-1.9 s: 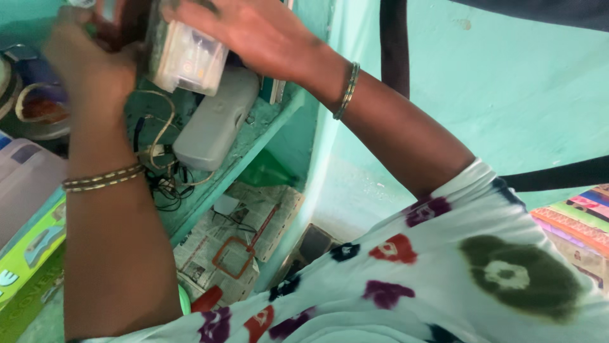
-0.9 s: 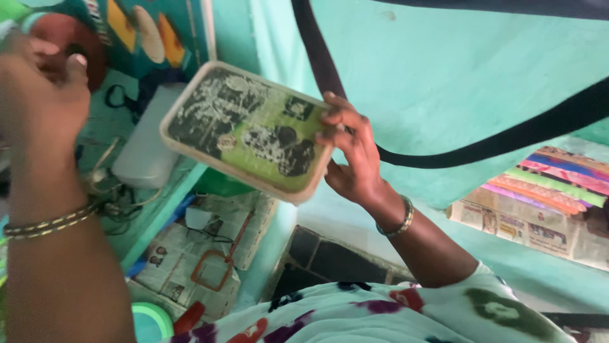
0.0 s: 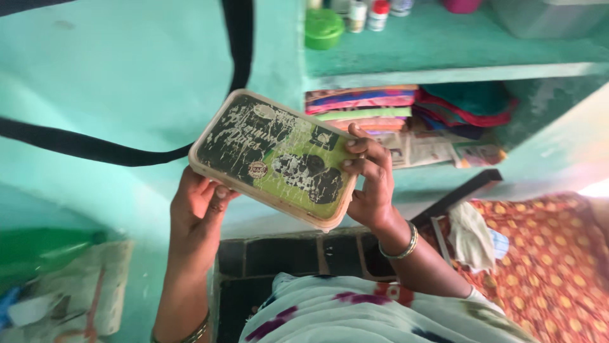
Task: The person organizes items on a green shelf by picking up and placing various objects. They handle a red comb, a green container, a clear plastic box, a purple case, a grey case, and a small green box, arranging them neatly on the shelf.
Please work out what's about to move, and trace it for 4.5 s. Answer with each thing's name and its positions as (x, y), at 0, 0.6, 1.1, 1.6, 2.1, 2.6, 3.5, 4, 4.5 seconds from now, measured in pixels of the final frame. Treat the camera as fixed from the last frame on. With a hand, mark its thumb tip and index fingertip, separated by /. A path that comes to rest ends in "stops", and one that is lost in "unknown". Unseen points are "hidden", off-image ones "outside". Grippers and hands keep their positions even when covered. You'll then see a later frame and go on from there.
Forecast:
small plastic box with worn green and black lid: (276, 159) (420, 138) (492, 105) (495, 72) (549, 20) outside outside outside outside
left hand: (221, 186)/(221, 162) (404, 172)/(365, 125) (494, 165)/(471, 94) (494, 116)/(472, 80) (544, 57)/(521, 31) outside outside outside (563, 3)/outside
right hand: (320, 173)/(348, 165) (445, 170)/(478, 162) (498, 147)/(531, 139) (500, 119)/(528, 110) (552, 69)/(591, 48) (598, 13)/outside outside outside outside

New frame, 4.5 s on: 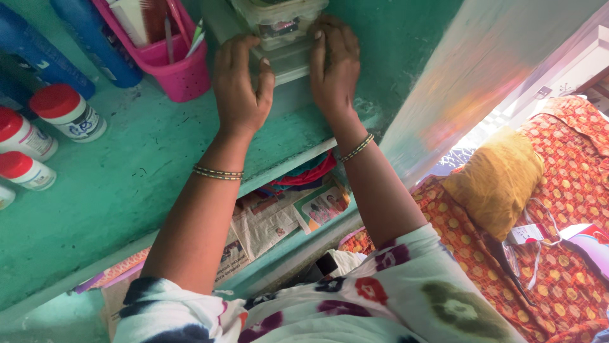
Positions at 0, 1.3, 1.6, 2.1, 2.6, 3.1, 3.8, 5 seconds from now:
left hand: (263, 63)/(256, 41) (280, 78)/(256, 44) (271, 114)/(242, 71) (265, 139)/(235, 95) (267, 136)/(241, 97) (275, 155)/(226, 109) outside outside
right hand: (322, 36)/(318, 30) (308, 48)/(312, 44) (308, 48)/(311, 46) (299, 58)/(302, 65) (259, 95)/(270, 98) (256, 93)/(270, 103) (210, 160)/(209, 152) outside

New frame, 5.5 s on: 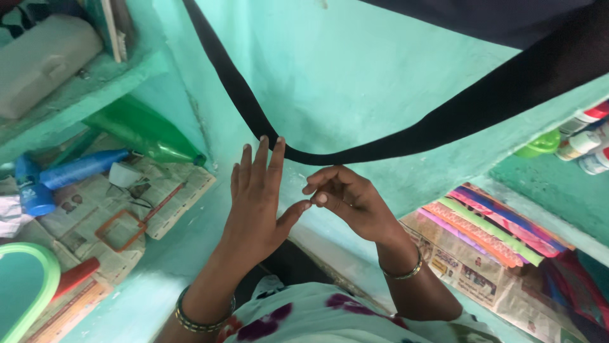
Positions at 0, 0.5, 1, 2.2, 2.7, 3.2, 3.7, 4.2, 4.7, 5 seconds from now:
clear plastic box with orange and white label: hidden outside outside outside outside outside outside (193, 178) (352, 297) (420, 313)
left hand: (308, 202)/(278, 140) (105, 161)/(5, 83) outside outside outside outside outside (76, 250)/outside (300, 340)/(286, 232) outside/(365, 257)
right hand: (320, 197)/(310, 182) (135, 211)/(115, 154) outside outside outside/(28, 2) outside (79, 65)/(76, 84) (257, 201)/(244, 199) (419, 330)/(381, 294) outside

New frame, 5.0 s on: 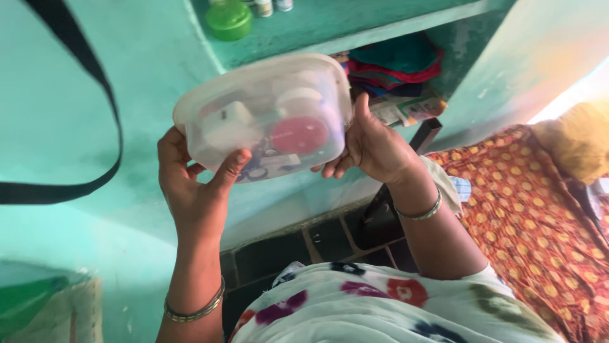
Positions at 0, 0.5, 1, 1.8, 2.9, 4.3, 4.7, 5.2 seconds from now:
clear plastic box with orange and white label: (264, 118) (301, 82) (319, 50) outside outside outside stops
left hand: (247, 152)/(198, 125) (277, 104)/(244, 91) (302, 70)/(261, 31) (421, 6)/outside outside outside outside outside
right hand: (365, 104)/(328, 134) (376, 102)/(347, 99) (382, 72)/(364, 62) (454, 19)/outside outside outside outside outside

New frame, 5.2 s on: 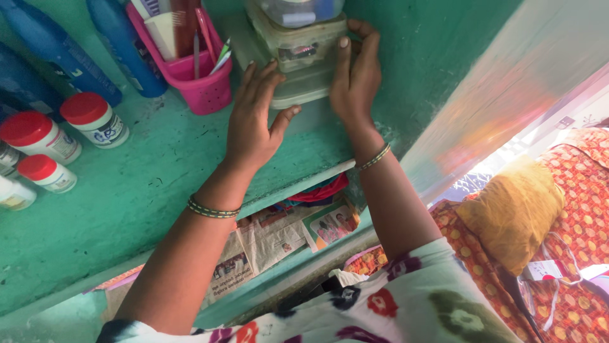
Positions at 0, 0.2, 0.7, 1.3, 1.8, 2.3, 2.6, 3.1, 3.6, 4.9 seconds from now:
left hand: (297, 108)/(280, 78) (295, 106)/(279, 74) (290, 107)/(277, 75) (296, 113)/(276, 74) (298, 115)/(278, 68) (301, 110)/(277, 68) (286, 74)/(254, 40) outside (313, 44)/outside (298, 84)/(263, 37)
right hand: (345, 39)/(352, 24) (343, 36)/(348, 25) (343, 44)/(344, 43) (344, 50)/(346, 48) (343, 54)/(333, 53) (339, 53)/(333, 53) (337, 54)/(332, 62) (339, 52)/(332, 63) (341, 52)/(332, 63) (336, 53)/(352, 30)

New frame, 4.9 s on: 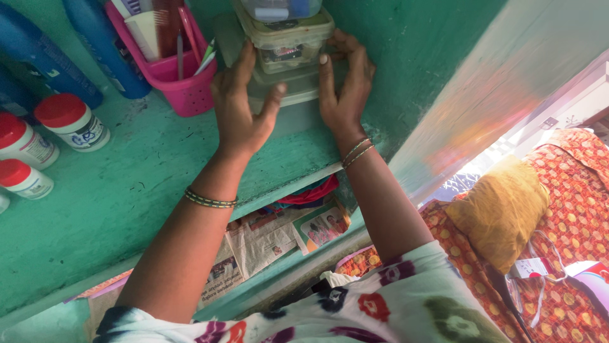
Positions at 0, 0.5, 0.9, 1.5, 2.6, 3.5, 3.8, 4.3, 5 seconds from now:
small plastic box with worn green and black lid: (287, 46) (287, 46) (287, 45) (289, 45) (298, 34) (280, 33) stops
clear plastic box with orange and white label: (281, 10) (281, 10) (281, 10) (281, 10) outside outside stops
left hand: (284, 88)/(248, 40) (306, 108)/(249, 43) (304, 106)/(250, 43) (282, 83)/(246, 45) outside (214, 158)/(188, 122) (89, 192)/(46, 174) (117, 199)/(91, 182) (111, 233)/(82, 188)
right hand: (324, 57)/(339, 34) (334, 52)/(339, 35) (340, 50)/(338, 35) (337, 53)/(336, 48) (293, 67)/(294, 64) (305, 61)/(301, 70) (320, 53)/(313, 67) (313, 66)/(310, 74) (54, 219)/(60, 216)

